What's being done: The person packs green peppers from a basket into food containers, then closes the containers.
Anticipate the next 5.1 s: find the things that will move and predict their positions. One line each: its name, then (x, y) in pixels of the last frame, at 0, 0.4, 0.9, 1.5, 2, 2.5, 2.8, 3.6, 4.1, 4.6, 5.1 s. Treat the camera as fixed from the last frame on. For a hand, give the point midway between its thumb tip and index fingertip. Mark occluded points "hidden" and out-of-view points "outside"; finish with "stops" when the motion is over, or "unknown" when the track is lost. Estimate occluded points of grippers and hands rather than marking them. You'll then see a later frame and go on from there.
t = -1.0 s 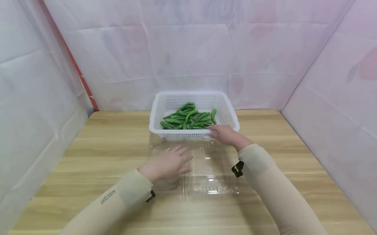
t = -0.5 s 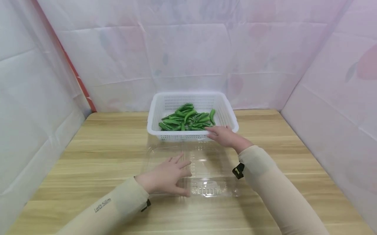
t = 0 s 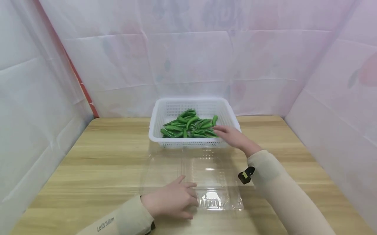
curved green pepper: hidden hidden hidden (205, 122) (207, 122) (210, 121) (213, 120) (204, 156) stops
left hand: (200, 217) (199, 213) (200, 213) (201, 212) (201, 212) (202, 211) (201, 211) (203, 210) stops
right hand: (220, 130) (222, 126) (215, 125) (213, 130) (218, 133) (227, 124) (226, 121) (216, 158) (219, 158) stops

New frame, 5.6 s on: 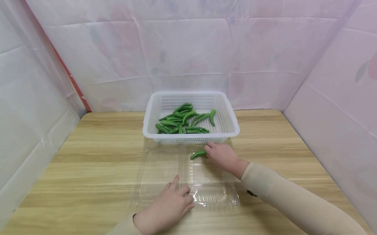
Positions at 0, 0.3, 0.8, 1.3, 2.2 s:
right hand: (214, 154) (214, 152) (220, 134) (226, 123) (207, 109)

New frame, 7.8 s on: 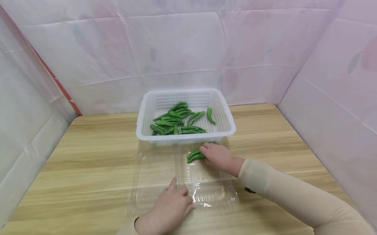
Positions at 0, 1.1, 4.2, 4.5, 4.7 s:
left hand: (198, 210) (201, 202) (199, 207) (199, 207) unknown
right hand: (211, 158) (208, 146) unknown

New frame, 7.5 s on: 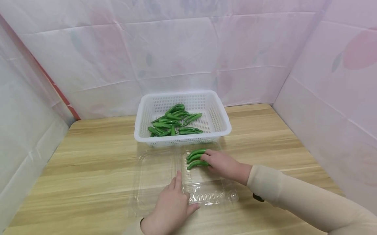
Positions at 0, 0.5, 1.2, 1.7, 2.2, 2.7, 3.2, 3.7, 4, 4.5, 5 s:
right hand: (211, 167) (211, 166) (212, 163) (213, 163) (211, 164) (207, 151) (210, 127) (209, 134) (211, 137) (210, 137) (211, 131)

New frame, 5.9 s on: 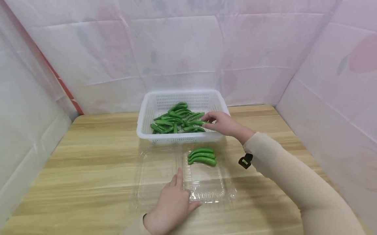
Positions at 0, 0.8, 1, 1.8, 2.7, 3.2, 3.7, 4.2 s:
slender green pepper: (196, 123) (201, 142) (199, 149) (200, 165) stops
right hand: (208, 124) (210, 145) (210, 154) (211, 169) stops

